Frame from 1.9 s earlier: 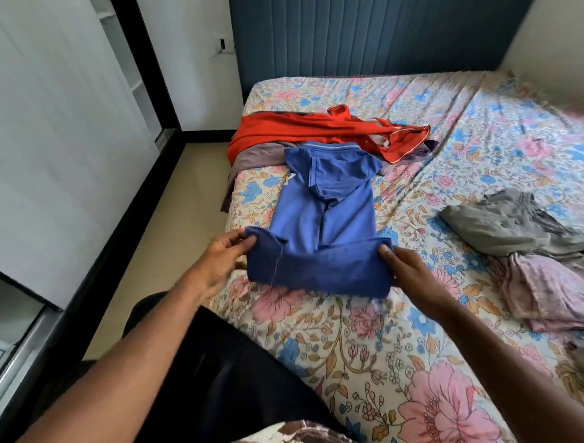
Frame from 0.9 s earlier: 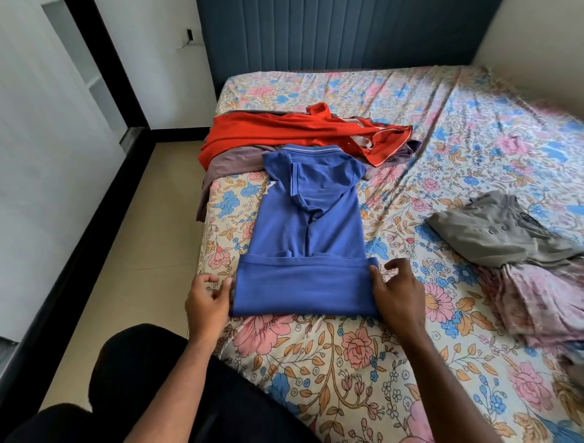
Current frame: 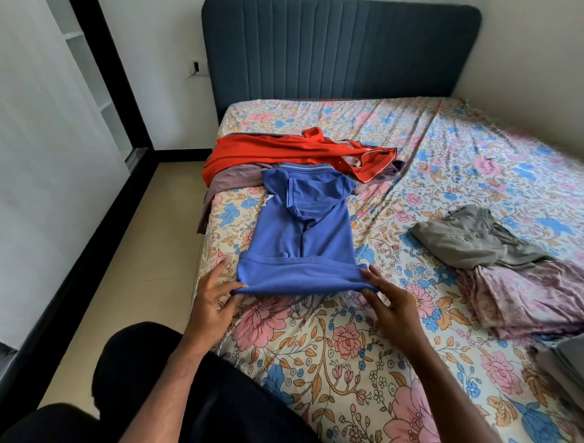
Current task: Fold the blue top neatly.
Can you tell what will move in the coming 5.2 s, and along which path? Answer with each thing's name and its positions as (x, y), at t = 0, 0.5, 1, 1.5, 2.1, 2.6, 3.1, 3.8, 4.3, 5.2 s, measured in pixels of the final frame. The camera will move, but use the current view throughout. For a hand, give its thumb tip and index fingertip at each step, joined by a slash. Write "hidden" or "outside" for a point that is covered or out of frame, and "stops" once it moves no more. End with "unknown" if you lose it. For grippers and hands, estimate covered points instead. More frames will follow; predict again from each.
blue polo shirt: (304, 237) (306, 247) (306, 253) (305, 241) (301, 261) (309, 250) (377, 231) (303, 285) (301, 280) (298, 281)
left hand: (240, 297)/(246, 286) (229, 263)/(236, 264) (231, 217)/(236, 223) (257, 168)/(255, 177) (264, 195)/(259, 195) (291, 206)/(287, 208) (364, 175)/(375, 168) (254, 225)/(258, 251) (255, 235)/(255, 241) (271, 242)/(282, 228)
right hand: (361, 294)/(359, 272) (384, 271)/(376, 278) (383, 227)/(378, 228) (362, 179)/(362, 179) (347, 200)/(352, 207) (339, 206)/(340, 210) (376, 162)/(378, 165) (271, 219)/(271, 230) (332, 227)/(349, 232) (315, 223)/(316, 215)

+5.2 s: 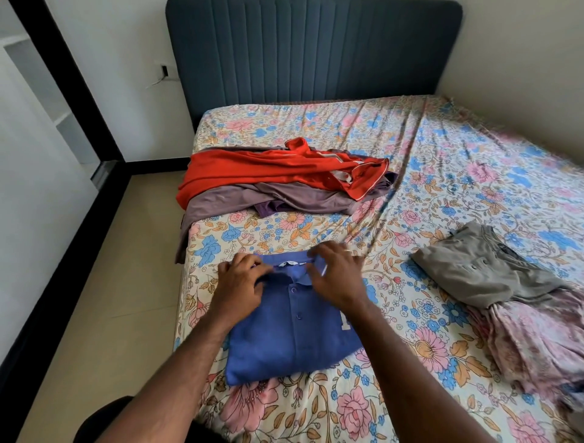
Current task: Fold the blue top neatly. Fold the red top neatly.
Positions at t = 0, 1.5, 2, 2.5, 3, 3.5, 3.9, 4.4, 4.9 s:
blue polo shirt: (292, 322) (295, 311) (423, 235) (479, 268) (484, 261) stops
red polo shirt: (281, 170) (281, 170) (281, 170) (281, 170) (281, 170) (281, 170) (285, 167) (307, 203) (283, 335)
left hand: (259, 286)/(271, 269) (260, 276)/(251, 268) (399, 191)/(394, 173) (462, 244)/(457, 236) (420, 214)/(417, 214) (324, 190)/(321, 195) (317, 188)/(322, 182) (263, 186)/(278, 181) (247, 428)/(252, 403)
right hand: (309, 265)/(309, 253) (334, 264)/(339, 263) (493, 227)/(499, 228) (529, 275)/(547, 287) (457, 228)/(466, 222) (343, 182)/(347, 175) (344, 164)/(337, 172) (394, 169)/(394, 168) (383, 375)/(400, 369)

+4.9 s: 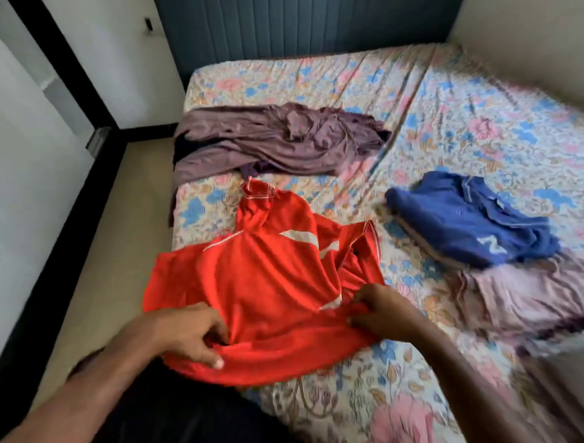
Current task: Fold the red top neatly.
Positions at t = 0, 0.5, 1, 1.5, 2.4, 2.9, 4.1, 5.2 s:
left hand: (221, 367)/(229, 347) (331, 339)/(331, 324) (326, 338)/(336, 321) (347, 332)/(347, 312) (352, 328)/(355, 325) (343, 323)/(353, 321) (350, 325)/(356, 323) (341, 318)/(339, 319)
right hand: (353, 324)/(369, 318) (368, 337)/(372, 328) (360, 264)/(361, 265) (366, 311)/(375, 309) (367, 327)/(363, 325) (371, 332)/(367, 328) (359, 334)/(352, 324) (350, 322)/(342, 329)

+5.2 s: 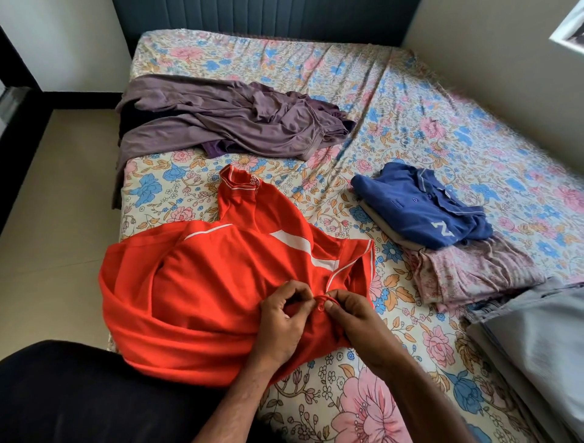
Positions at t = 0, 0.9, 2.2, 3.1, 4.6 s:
left hand: (314, 299)/(312, 299) (300, 326)/(309, 314) (330, 304)/(330, 300) (330, 312)/(334, 305) (325, 311)/(318, 301)
right hand: (323, 301)/(315, 309) (346, 312)/(341, 311) (338, 313)/(334, 307) (336, 312)/(332, 307) (323, 313)/(330, 305)

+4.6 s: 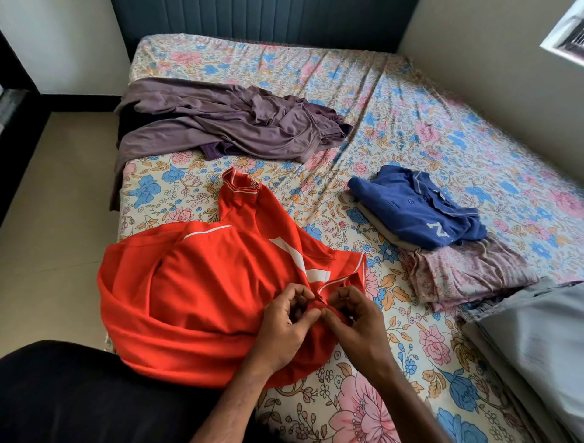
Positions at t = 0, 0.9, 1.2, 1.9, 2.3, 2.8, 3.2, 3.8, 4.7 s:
red polo shirt: (230, 286) (214, 287) (208, 286) (207, 294) (209, 296) (211, 297) (212, 299) (212, 300) (194, 296)
left hand: (322, 309)/(316, 300) (308, 284)/(299, 265) (270, 248)/(271, 260) (257, 261)/(256, 275) (247, 271)/(247, 255) (232, 276)/(217, 281) (199, 278)/(198, 274) (221, 285)/(216, 267) (259, 320)/(262, 287)
right hand: (321, 312)/(328, 304) (329, 275)/(322, 293) (322, 257)/(317, 248) (297, 259)/(292, 272) (290, 289)/(300, 274) (305, 273)/(316, 277) (313, 297)/(312, 285) (302, 297)/(294, 294) (246, 304)/(247, 275)

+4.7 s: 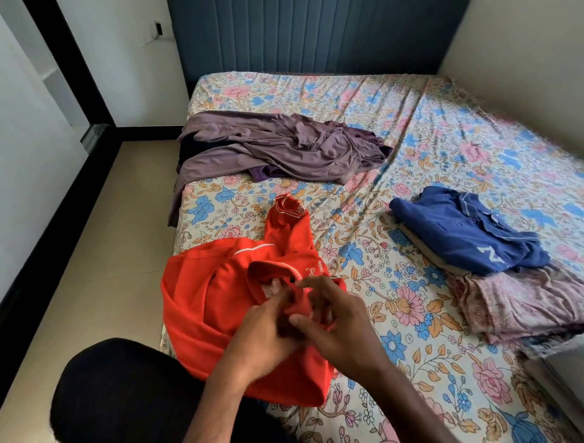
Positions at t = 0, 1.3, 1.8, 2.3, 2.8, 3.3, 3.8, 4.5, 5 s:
red polo shirt: (246, 306) (265, 147) (236, 84) (354, 134) (360, 113) (327, 130) (260, 80) (259, 19) outside
left hand: (305, 334)/(307, 303) outside outside (254, 124)/(250, 118) (307, 113)/(316, 119) (244, 103)/(255, 98) outside unknown
right hand: (294, 318)/(296, 289) (311, 3)/(318, 2) outside outside outside outside outside outside unknown

